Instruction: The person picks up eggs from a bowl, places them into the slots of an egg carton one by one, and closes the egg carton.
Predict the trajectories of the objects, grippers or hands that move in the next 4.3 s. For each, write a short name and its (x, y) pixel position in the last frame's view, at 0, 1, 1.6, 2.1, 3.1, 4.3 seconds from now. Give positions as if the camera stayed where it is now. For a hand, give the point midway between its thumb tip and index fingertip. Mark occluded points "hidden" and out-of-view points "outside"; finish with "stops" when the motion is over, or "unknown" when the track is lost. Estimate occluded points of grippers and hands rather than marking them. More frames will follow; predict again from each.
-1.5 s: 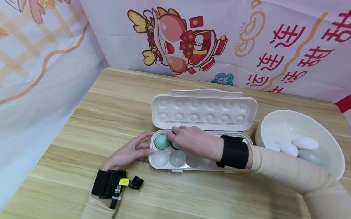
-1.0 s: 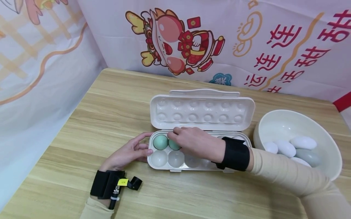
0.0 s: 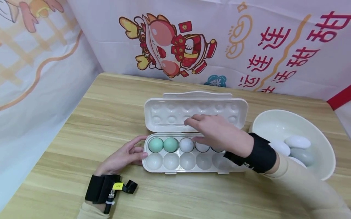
right hand: (186, 134) (231, 123) (252, 135) (256, 149) (255, 147) (259, 147)

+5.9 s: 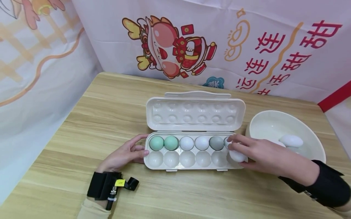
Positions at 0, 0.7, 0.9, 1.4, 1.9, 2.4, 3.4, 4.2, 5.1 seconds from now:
right hand: (231, 157) (229, 161) (228, 160) (228, 159) (229, 159) (234, 158) (255, 146) (264, 145) (266, 147)

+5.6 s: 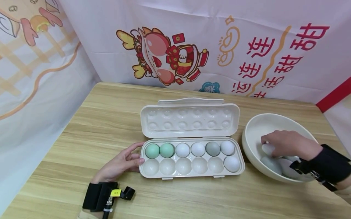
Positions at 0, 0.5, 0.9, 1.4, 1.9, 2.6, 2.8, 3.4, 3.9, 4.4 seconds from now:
white egg: (269, 149) (273, 144) (272, 144) (271, 144) (270, 145) (256, 144) (252, 146) (238, 151) (231, 155) (223, 160)
right hand: (263, 151) (266, 148) (265, 148) (265, 148) (264, 147) (251, 147) (247, 148) (233, 154) (227, 158) (221, 162)

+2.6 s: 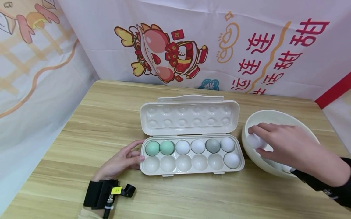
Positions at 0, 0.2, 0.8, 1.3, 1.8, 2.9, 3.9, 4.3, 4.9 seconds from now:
white egg: (256, 141) (252, 143) (239, 148) (232, 152) (224, 158) (215, 161) stops
right hand: (251, 143) (247, 145) (233, 151) (227, 155) (221, 159) (211, 162) (216, 160) (226, 155) (245, 146)

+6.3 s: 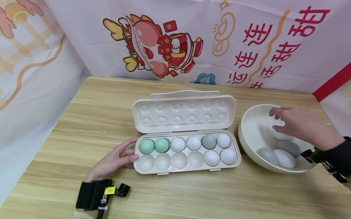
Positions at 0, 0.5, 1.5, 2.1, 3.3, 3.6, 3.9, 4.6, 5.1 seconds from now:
white egg: (284, 135) (282, 132) (277, 134) (276, 131) (264, 128) (256, 130) (250, 131) (229, 136) (216, 139)
right hand: (268, 126) (271, 131) (274, 136) (271, 132) (260, 127) (253, 127) (247, 127) (228, 130) (218, 133)

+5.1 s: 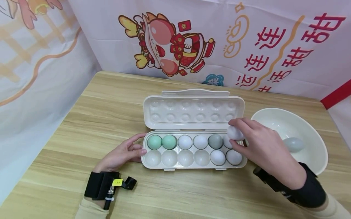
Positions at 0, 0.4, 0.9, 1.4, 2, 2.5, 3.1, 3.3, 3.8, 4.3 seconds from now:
white egg: (236, 133) (233, 134) (228, 136) (220, 140) (207, 156) (204, 158) hidden hidden hidden (201, 157)
right hand: (227, 132) (224, 134) (221, 136) (213, 142) (202, 157) (200, 159) (198, 158) (195, 158) (196, 157) (212, 150)

